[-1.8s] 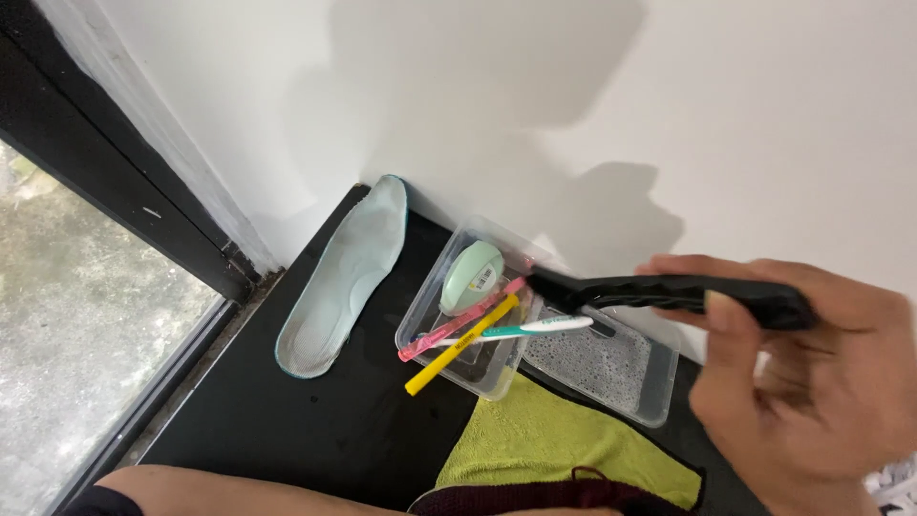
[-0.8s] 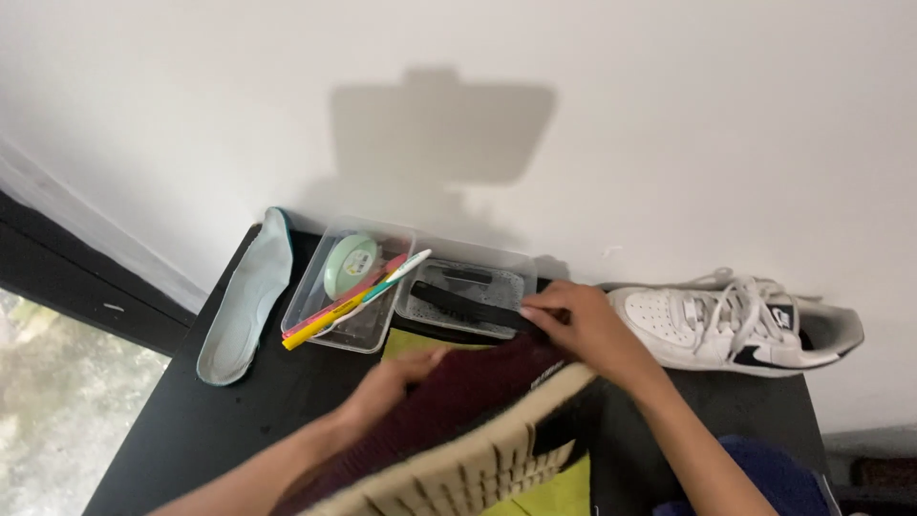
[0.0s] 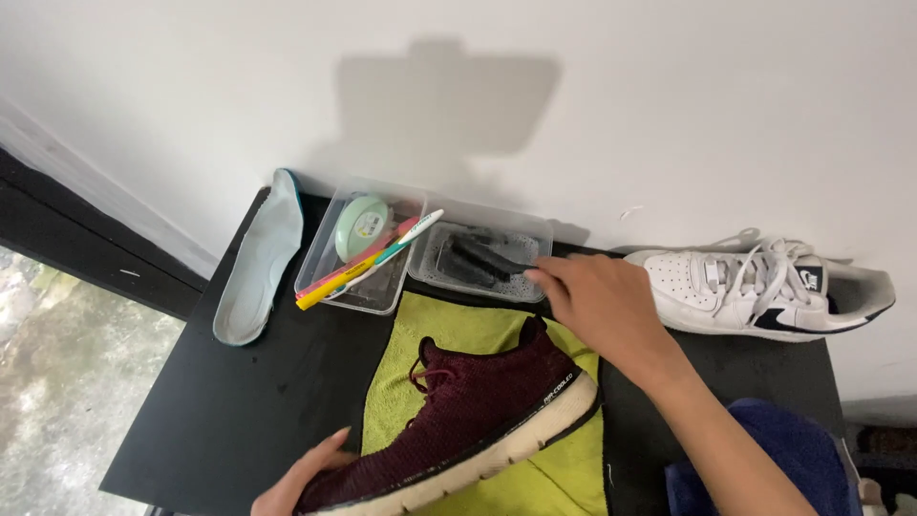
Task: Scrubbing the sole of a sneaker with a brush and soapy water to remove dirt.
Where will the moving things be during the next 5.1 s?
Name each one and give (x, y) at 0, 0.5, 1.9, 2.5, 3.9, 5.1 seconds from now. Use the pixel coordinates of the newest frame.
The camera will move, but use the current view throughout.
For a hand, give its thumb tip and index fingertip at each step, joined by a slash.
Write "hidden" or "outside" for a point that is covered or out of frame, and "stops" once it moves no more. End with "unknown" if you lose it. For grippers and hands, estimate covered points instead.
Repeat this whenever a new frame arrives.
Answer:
black scrubbing brush: (527, 271) (552, 364) (564, 394) (521, 413) (552, 395) (547, 403)
maroon sneaker with cream sole: (451, 426) (426, 411) (462, 389) (455, 391) (471, 387) (475, 382)
left hand: outside/(348, 431) (349, 445)/(338, 408) (484, 329)/(518, 298) (479, 342)/(508, 303) (483, 333)/(521, 314) (490, 353)/(526, 335)
right hand: (532, 272)/(536, 271) (590, 392)/(562, 357) (529, 419)/(595, 390) (485, 448)/(541, 389) (526, 418)/(564, 396) (487, 442)/(560, 408)

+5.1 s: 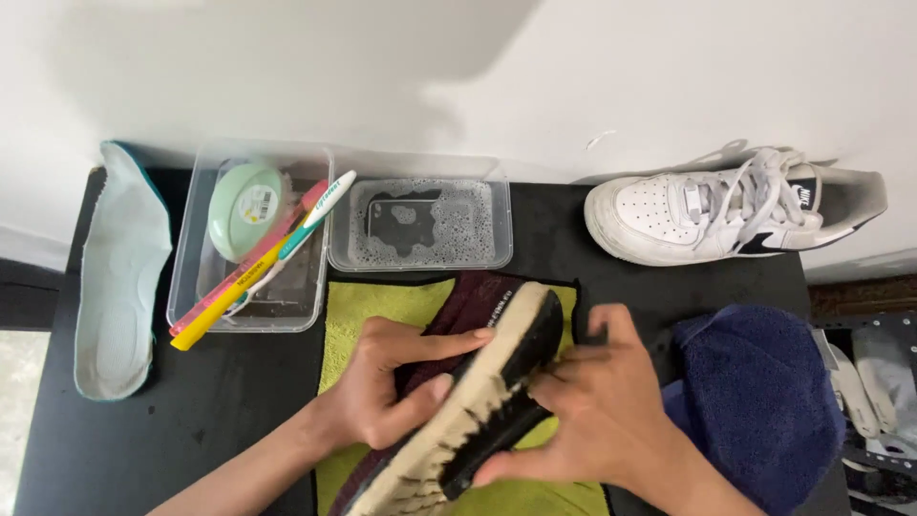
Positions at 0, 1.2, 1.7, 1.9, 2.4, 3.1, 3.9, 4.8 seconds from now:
black scrubbing brush: (527, 409) (568, 386) (590, 363) (547, 398) (587, 349) (584, 342) (605, 325) (557, 374)
maroon sneaker with cream sole: (437, 423) (450, 417) (455, 415) (448, 413) (438, 417) (439, 413) (442, 413) (428, 419)
left hand: (450, 382)/(492, 340) (439, 361)/(481, 338) (450, 363)/(486, 339) (440, 358)/(479, 335) (440, 353)/(477, 334) (437, 351)/(473, 335) (433, 357)/(474, 337) (421, 353)/(470, 326)
right hand: (464, 475)/(543, 410) (524, 448)/(575, 401) (536, 401)/(594, 378) (507, 462)/(535, 396) (556, 403)/(586, 333) (543, 402)/(610, 354) (558, 385)/(636, 343) (513, 437)/(580, 376)

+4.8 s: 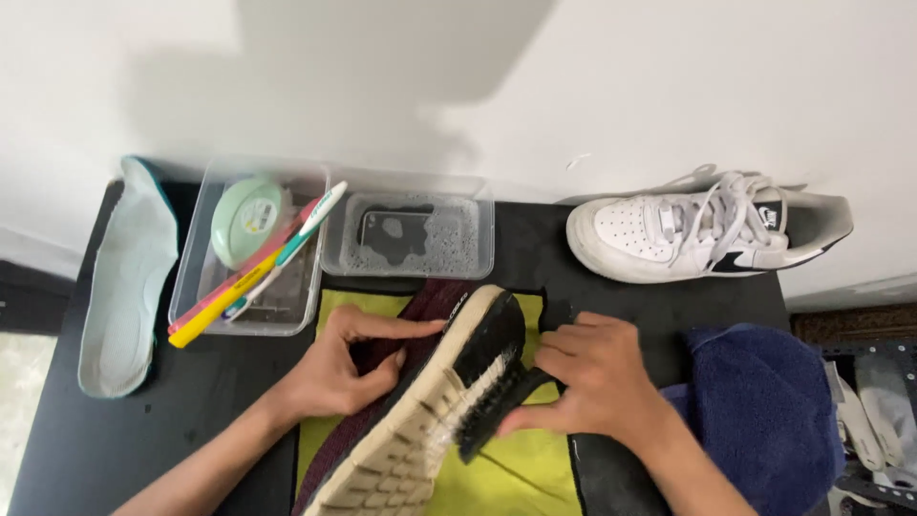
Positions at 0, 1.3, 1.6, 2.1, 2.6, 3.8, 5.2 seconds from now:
black scrubbing brush: (533, 378) (559, 349) (553, 348) (502, 401) (552, 340) (484, 421) (545, 356)
right hand: (489, 438)/(555, 381) (519, 400)/(592, 354) (519, 400)/(584, 354) (468, 462)/(539, 401) (517, 394)/(587, 348) (448, 481)/(523, 420) (508, 367)/(548, 350)

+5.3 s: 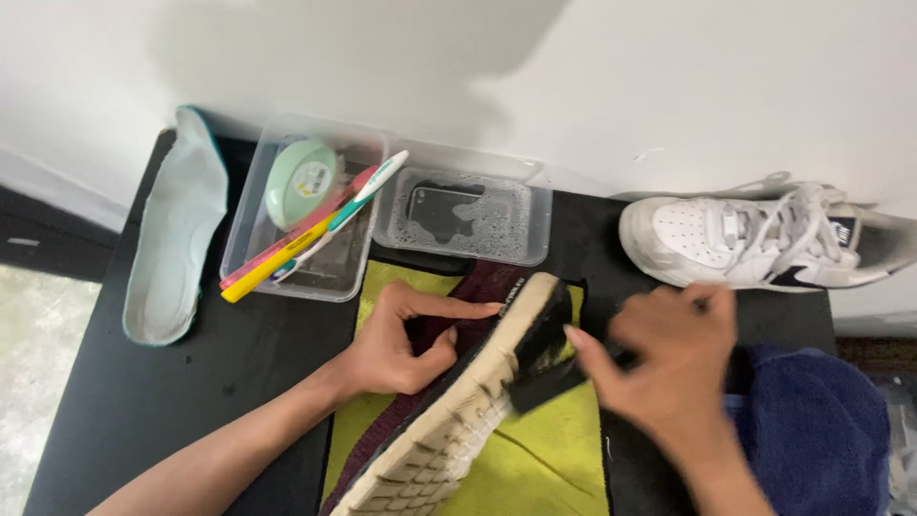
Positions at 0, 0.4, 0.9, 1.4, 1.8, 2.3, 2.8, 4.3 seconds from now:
black scrubbing brush: (595, 361) (544, 392) (517, 417) (600, 342) (594, 341) (554, 385) (613, 324) (606, 338)
maroon sneaker with cream sole: (444, 401) (434, 404) (447, 393) (457, 392) (461, 393) (466, 390) (463, 388) (457, 395)
right hand: (568, 325)/(618, 363) (563, 347)/(578, 378) (537, 381)/(560, 404) (622, 292)/(636, 336) (627, 291)/(632, 334) (586, 342)/(591, 376) (654, 286)/(656, 337) (639, 303)/(642, 344)

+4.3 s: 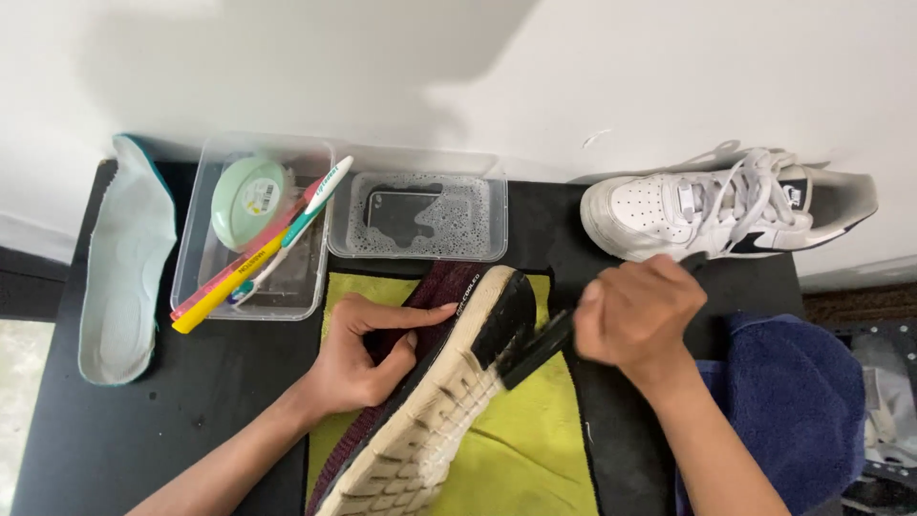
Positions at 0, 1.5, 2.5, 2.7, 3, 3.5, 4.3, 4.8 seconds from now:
black scrubbing brush: (570, 325) (457, 439) (542, 329) (439, 460) (499, 386) (468, 438) (508, 397) (450, 458)
maroon sneaker with cream sole: (423, 398) (420, 393) (422, 395) (419, 397) (413, 403) (409, 405) (409, 411) (403, 409)
right hand: (598, 287)/(607, 328) (478, 399)/(482, 425) (570, 294)/(587, 328) (447, 443)/(464, 469) (533, 353)/(538, 379) (479, 413)/(499, 427) (531, 368)/(545, 385) (481, 417)/(506, 424)

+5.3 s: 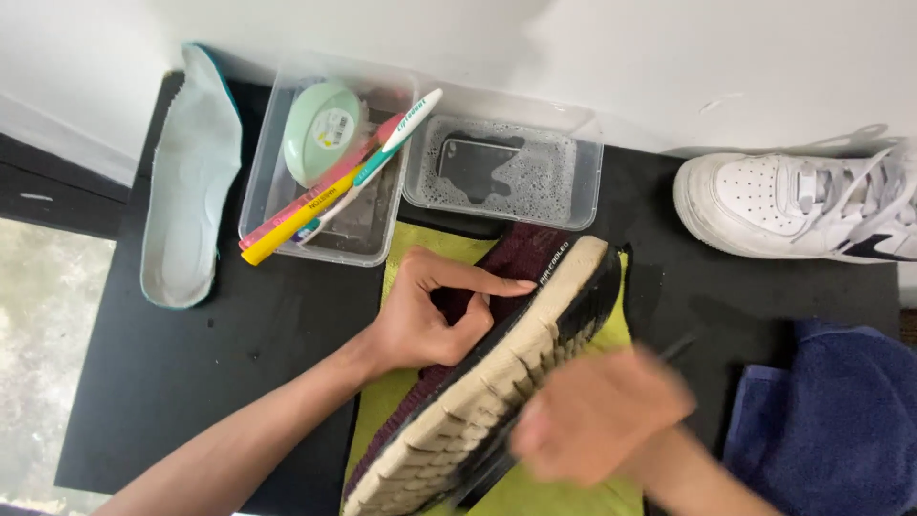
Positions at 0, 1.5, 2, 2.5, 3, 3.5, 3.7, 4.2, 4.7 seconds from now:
black scrubbing brush: (519, 437) (549, 414) (579, 382) (672, 364) (716, 350) (757, 321) (750, 321) (722, 268) (796, 233)
maroon sneaker with cream sole: (480, 373) (480, 380) (485, 373) (480, 392) (516, 419) (555, 417) (557, 417) (527, 378) (568, 384)
left hand: (476, 300)/(528, 288) (483, 296)/(527, 289) (487, 298)/(531, 287) (501, 304)/(533, 262) (539, 304)/(586, 261) (626, 315)/(682, 303) (601, 339)/(643, 322) (411, 455)/(429, 401) (462, 472)/(449, 307)
right hand: (554, 399)/(566, 418) (584, 426)/(586, 437) (623, 358)/(642, 391) (726, 322)/(694, 361) (797, 290)/(706, 338) (788, 256)/(740, 322) (779, 252)/(731, 320) (755, 228)/(766, 305) (785, 214)/(749, 276)

